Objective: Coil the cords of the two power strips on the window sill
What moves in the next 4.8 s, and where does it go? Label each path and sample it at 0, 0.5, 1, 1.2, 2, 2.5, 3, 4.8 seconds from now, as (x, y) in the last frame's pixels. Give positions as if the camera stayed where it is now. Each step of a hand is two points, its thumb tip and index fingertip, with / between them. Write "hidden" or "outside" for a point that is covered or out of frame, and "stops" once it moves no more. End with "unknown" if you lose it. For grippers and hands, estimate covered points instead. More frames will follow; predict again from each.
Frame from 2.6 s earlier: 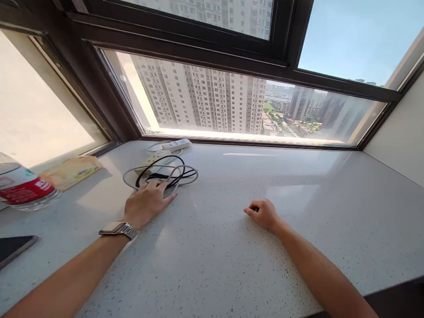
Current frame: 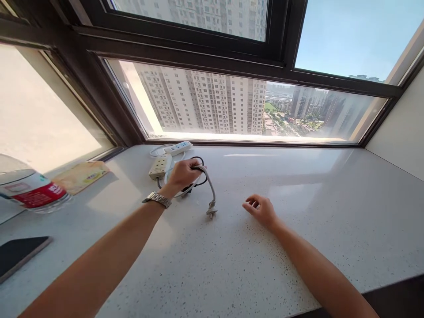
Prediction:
left hand: (204, 167)/(194, 173) (225, 204)/(220, 208) (216, 197)/(204, 207) (215, 197)/(204, 208) (218, 197)/(225, 195) (219, 201)/(219, 188) (222, 203)/(214, 204) (218, 149)/(211, 148)
right hand: (243, 204)/(244, 204) (215, 225)/(219, 202) (244, 210)/(241, 208) (261, 215)/(261, 218) (331, 208)/(340, 217) (349, 200)/(344, 203) (355, 176)/(348, 182) (266, 231)/(271, 230)

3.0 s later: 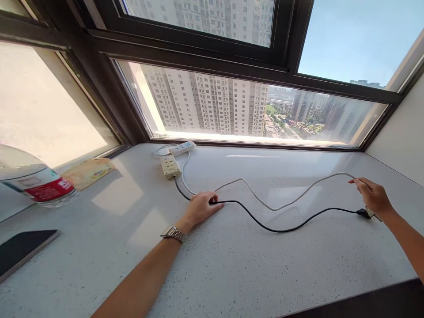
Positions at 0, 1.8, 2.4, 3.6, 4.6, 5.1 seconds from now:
cream-yellow power strip with black cord: (170, 166) (172, 167) (165, 168) (308, 212) (310, 217) (311, 217)
left hand: (224, 203)/(216, 203) (222, 149)/(215, 148) (240, 222)/(227, 230) (344, 248)/(350, 241) (241, 200)/(243, 199) (252, 202)/(255, 204)
right hand: (355, 179)/(349, 185) (267, 232)/(272, 230) (272, 231)/(284, 237) (287, 156)/(283, 155) (260, 216)/(256, 231) (250, 217)/(249, 226)

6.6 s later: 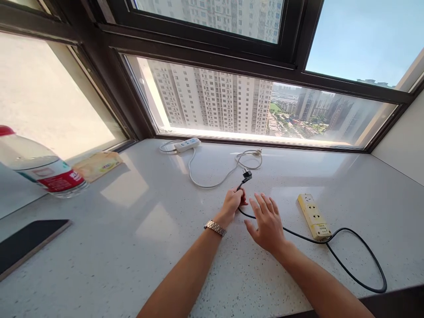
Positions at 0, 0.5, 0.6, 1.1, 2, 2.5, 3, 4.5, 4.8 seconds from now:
cream-yellow power strip with black cord: (313, 216) (322, 205) (349, 213) (387, 238) (382, 239) (364, 240) (327, 246) (269, 227) (271, 223)
left hand: (244, 196)/(244, 195) (219, 186)/(217, 190) (216, 185)/(213, 191) (228, 183)/(230, 192) (274, 210)/(267, 214) (229, 180)/(227, 199) (253, 205)/(239, 221) (238, 185)/(230, 205) (231, 189)/(229, 198)
right hand: (246, 222)/(247, 202) (294, 201)/(301, 195) (314, 193)/(321, 192) (243, 230)/(242, 227) (278, 200)/(267, 186) (259, 219)/(261, 224) (279, 191)/(274, 200) (271, 243)/(267, 223) (273, 238)/(268, 219)

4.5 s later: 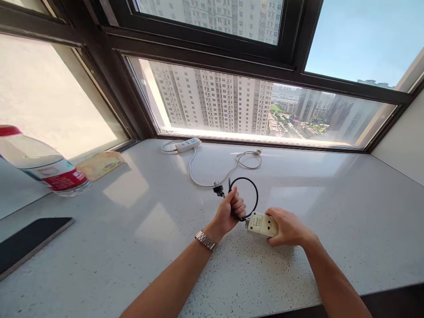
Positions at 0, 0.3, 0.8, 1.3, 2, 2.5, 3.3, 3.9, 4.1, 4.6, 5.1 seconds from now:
cream-yellow power strip with black cord: (268, 226) (270, 223) (266, 229) (265, 230) (287, 215) (286, 242) (270, 239) (271, 238) (271, 243) (263, 261) (263, 256)
left hand: (237, 185)/(230, 204) (231, 189)/(228, 197) (232, 199)/(228, 196) (247, 203)/(248, 188) (243, 194)/(242, 201) (238, 192)/(239, 188) (229, 195)/(237, 183) (239, 203)/(242, 188) (241, 204)/(245, 191) (240, 201)/(249, 192) (241, 194)/(243, 188)
right hand: (270, 242)/(266, 222) (272, 237)/(267, 218) (264, 245)/(259, 221) (265, 244)/(257, 222) (284, 223)/(284, 208) (275, 232)/(276, 239) (262, 227)/(254, 226) (259, 231)/(268, 205) (259, 237)/(264, 204) (248, 253)/(254, 224) (253, 240)/(254, 233)

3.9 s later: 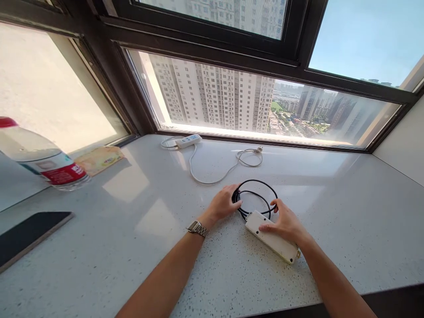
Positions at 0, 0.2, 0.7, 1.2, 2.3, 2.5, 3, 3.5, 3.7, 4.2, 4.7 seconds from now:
cream-yellow power strip with black cord: (272, 237) (272, 241) (263, 259) (263, 254) (353, 198) stops
white power strip with grey cord: (188, 141) (188, 141) (188, 141) (188, 141) (188, 141) (188, 141) (191, 141) (196, 140) (197, 140) stops
left hand: (240, 200)/(242, 186) (241, 202)/(246, 189) (241, 199)/(250, 190) (241, 192)/(244, 186) (227, 181)/(225, 176) (223, 181)/(225, 180) (259, 176)/(259, 170) (257, 163)/(261, 170) (245, 183)/(248, 188) (262, 195)/(265, 200) (227, 166)/(227, 177)
right hand: (259, 229)/(268, 204) (259, 235)/(264, 203) (248, 251)/(255, 222) (253, 238)/(254, 231) (361, 196)/(369, 200) (369, 194)/(367, 197) (264, 195)/(262, 204) (275, 181)/(264, 191) (275, 181)/(263, 185) (273, 186)/(270, 203) (250, 218)/(265, 221)

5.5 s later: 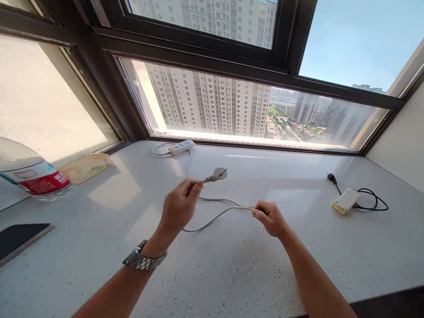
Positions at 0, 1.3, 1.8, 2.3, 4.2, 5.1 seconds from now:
white power strip with grey cord: (181, 148) (186, 148) (205, 165) (259, 222) (317, 218) (307, 214)
left hand: (199, 181)/(196, 191) (245, 202)/(240, 213) (172, 209)/(182, 262) unknown
right hand: (251, 211)/(257, 220) (250, 208)/(244, 197) (225, 234)/(230, 242) (254, 212)/(263, 214) (281, 192)/(291, 198) (288, 190)/(281, 205)

